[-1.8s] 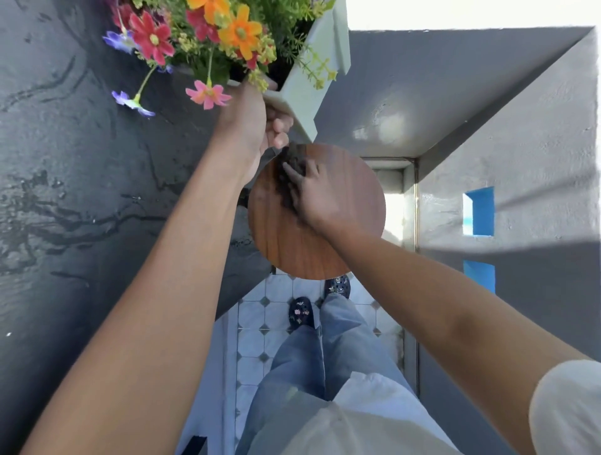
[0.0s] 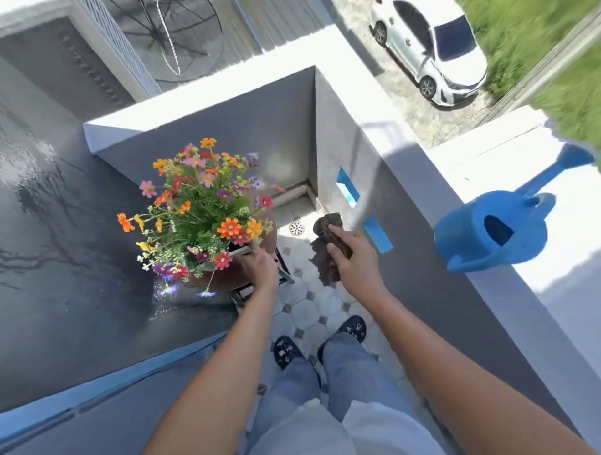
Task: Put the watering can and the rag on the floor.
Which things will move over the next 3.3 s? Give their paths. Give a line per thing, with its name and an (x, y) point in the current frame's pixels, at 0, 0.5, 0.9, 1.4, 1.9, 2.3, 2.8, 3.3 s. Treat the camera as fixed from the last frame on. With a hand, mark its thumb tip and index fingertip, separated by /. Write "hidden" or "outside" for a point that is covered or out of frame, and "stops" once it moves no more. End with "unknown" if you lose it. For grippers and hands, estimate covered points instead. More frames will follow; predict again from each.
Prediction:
dark brown rag: (328, 247) outside outside outside (440, 205) (346, 241) (333, 257) (322, 250)
blue watering can: (495, 230) (495, 230) (512, 223) (492, 220) (365, 200) (316, 237) (309, 251) (308, 245)
left hand: (263, 243)/(254, 253) (484, 180)/(497, 186) (582, 209)/(588, 223) (527, 197)/(552, 208) (363, 180)/(376, 193) (312, 228)/(318, 240) (307, 247)/(308, 252) (318, 243)/(323, 249)
right hand: (332, 245)/(330, 226) outside outside outside (442, 202)/(442, 181) (348, 239)/(350, 229) (334, 263)/(334, 253) (323, 249)/(322, 244)

